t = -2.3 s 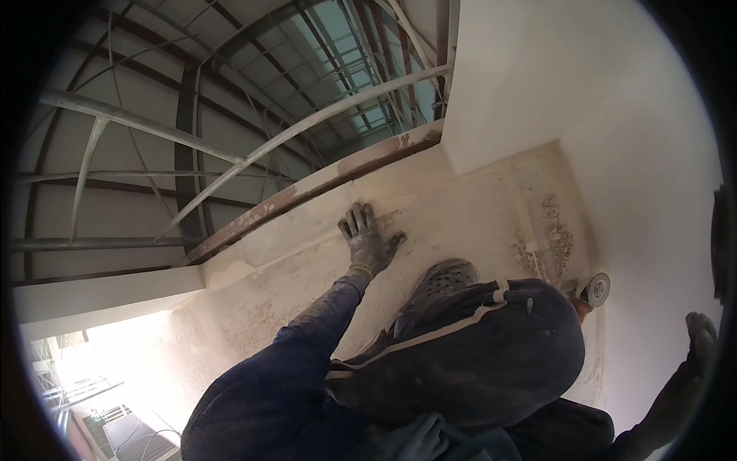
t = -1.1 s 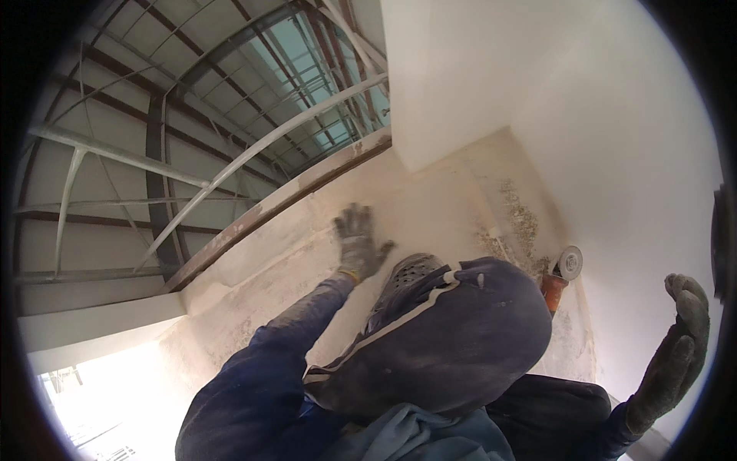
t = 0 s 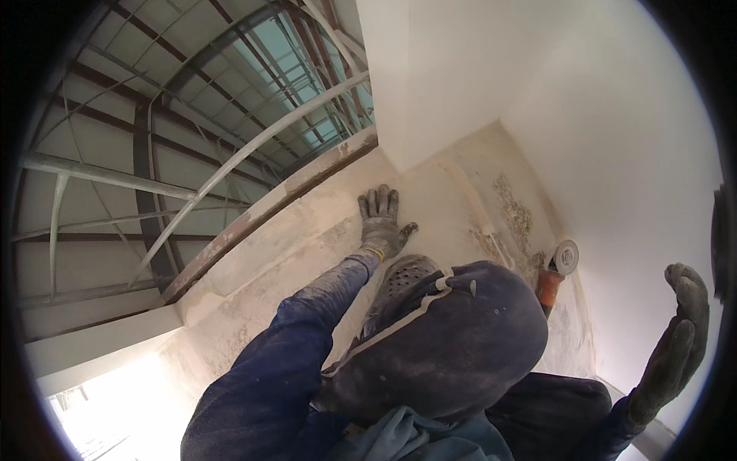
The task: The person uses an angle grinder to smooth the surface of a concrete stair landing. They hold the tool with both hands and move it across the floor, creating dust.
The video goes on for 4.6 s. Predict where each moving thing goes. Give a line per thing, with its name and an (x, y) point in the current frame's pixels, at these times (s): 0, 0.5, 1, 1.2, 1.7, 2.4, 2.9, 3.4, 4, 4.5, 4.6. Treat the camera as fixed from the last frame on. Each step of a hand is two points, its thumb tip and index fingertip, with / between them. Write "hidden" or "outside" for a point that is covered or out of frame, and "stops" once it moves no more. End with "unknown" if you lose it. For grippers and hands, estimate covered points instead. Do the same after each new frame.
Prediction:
left hand: (414, 227)/(393, 192) (343, 210)/(313, 184) (428, 218)/(405, 182) (412, 216)/(390, 179) (407, 216)/(383, 159) (388, 227)/(377, 161) (400, 233)/(394, 189) (417, 238)/(419, 207) unknown
right hand: (682, 329)/(679, 282) (680, 336)/(677, 294) (681, 331)/(675, 292) (681, 329)/(673, 293) (677, 352)/(671, 312) (623, 343)/(626, 305) (582, 374)/(597, 333) (624, 350)/(628, 341) (633, 333)/(636, 320) (536, 298)/(538, 306) (531, 296)/(536, 301)

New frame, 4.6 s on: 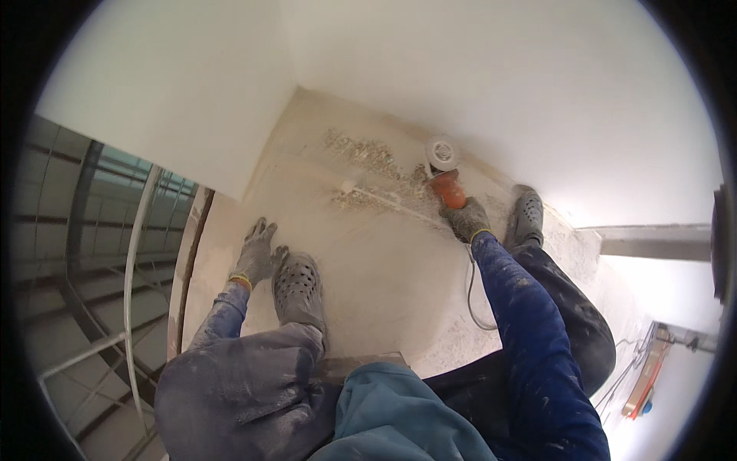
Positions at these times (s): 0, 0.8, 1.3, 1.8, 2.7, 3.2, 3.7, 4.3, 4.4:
orange and black angle grinder: (448, 189) (351, 230) (371, 234) (358, 244) (372, 229) (372, 225) (376, 220) stops
left hand: (282, 250)/(271, 221) (366, 287)/(371, 268) (368, 297)/(380, 282) (365, 293)/(374, 279) (374, 274)/(389, 268) (377, 277)/(380, 267) (381, 274)/(386, 268) (387, 277)/(386, 276) (387, 276)/(386, 274)
right hand: (445, 211)/(457, 211) (340, 253)/(358, 247) (364, 231)/(366, 225) (362, 228)/(365, 220) (365, 226)/(369, 228) (356, 233)/(366, 229) (363, 230)/(371, 228) stops

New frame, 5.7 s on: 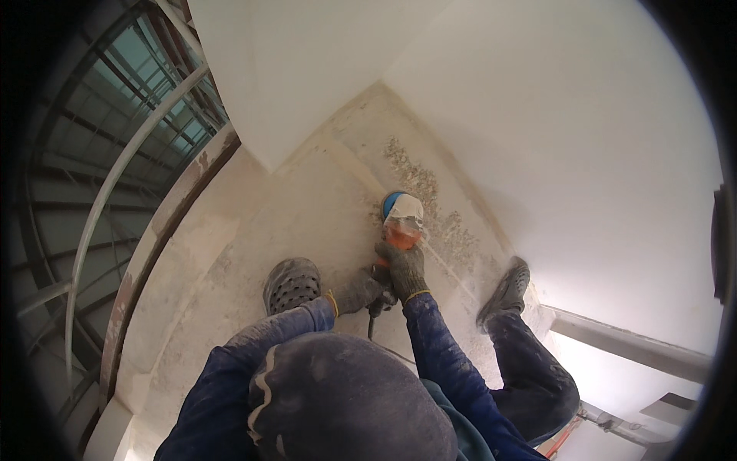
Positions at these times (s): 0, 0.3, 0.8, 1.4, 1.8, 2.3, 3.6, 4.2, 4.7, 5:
orange and black angle grinder: (400, 239) (401, 239) (401, 239) (397, 239) (397, 242) (401, 248) (398, 241) (395, 231) (396, 232) (390, 227)

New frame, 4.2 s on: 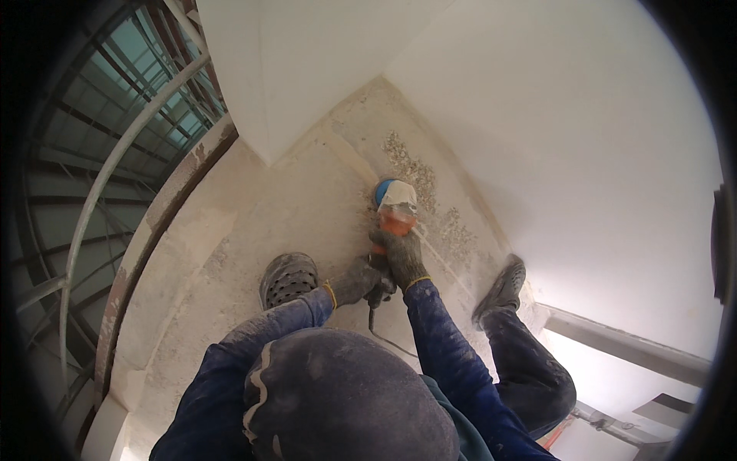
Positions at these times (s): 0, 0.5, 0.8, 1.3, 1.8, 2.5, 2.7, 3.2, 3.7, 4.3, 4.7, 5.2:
orange and black angle grinder: (394, 227) (395, 228) (389, 222) (397, 234) (387, 227) (396, 240) (398, 240) (402, 244) (398, 236) (387, 221) (395, 228) (386, 224)
left hand: (391, 285)/(391, 279) (391, 287)/(390, 282) (388, 279)/(388, 275) (394, 294)/(392, 291) (387, 285)/(388, 281) (394, 303)/(391, 301) (394, 305)/(392, 301) (395, 305)/(393, 302) (392, 293)/(390, 292) (386, 281)/(387, 275) (389, 286)/(390, 280) (382, 278)/(383, 277)
right hand: (374, 233)/(380, 232) (376, 236)/(383, 231) (370, 231)/(377, 229) (377, 242)/(383, 239) (367, 235)/(375, 230) (377, 251)/(383, 247) (378, 252)/(386, 247) (383, 254)/(389, 251) (378, 241)/(385, 237) (368, 231)/(376, 227) (375, 236)/(382, 232) (365, 231)/(373, 225)

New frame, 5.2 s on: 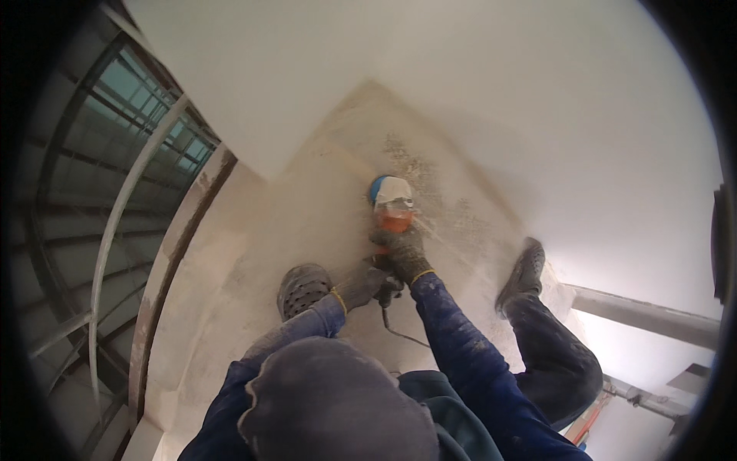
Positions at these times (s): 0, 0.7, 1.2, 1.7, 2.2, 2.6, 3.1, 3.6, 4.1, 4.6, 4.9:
orange and black angle grinder: (394, 224) (399, 229) (401, 231) (392, 219) (409, 233) (405, 231) (397, 225) (404, 232) (392, 229) (405, 239) (407, 238)
left hand: (397, 278)/(398, 277) (401, 285)/(403, 281) (402, 285)/(402, 283) (400, 274)/(399, 274) (410, 291)/(408, 291) (407, 288)/(406, 286) (404, 286)/(403, 282) (406, 290)/(405, 287) (404, 289)/(403, 286) (410, 299)/(407, 298) (411, 299)/(409, 297)
right hand: (373, 234)/(382, 227) (381, 238)/(387, 234) (382, 239)/(389, 234) (373, 231)/(380, 226) (391, 245)/(398, 238) (384, 242)/(393, 234) (379, 238)/(388, 230) (384, 242)/(391, 235) (375, 242)/(383, 234) (386, 252)/(395, 248) (388, 251)/(397, 244)

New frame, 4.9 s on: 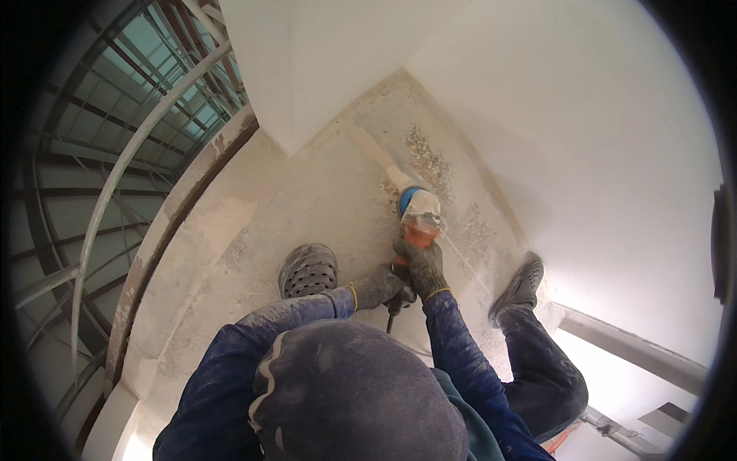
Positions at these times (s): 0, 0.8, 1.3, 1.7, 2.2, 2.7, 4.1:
orange and black angle grinder: (417, 234) (409, 223) (427, 235) (413, 216) (422, 227) (406, 210) (432, 226)
left hand: (413, 295)/(410, 293) (410, 283)/(408, 280) (419, 290)/(416, 290) (411, 274)/(412, 272) (416, 283)/(413, 281) (408, 265)/(407, 264) (421, 286)/(419, 286)
right hand: (397, 244)/(405, 238) (390, 233)/(396, 228) (408, 241)/(414, 239) (394, 223)/(400, 218) (403, 233)/(408, 228) (388, 216)/(395, 213) (413, 233)/(416, 230)

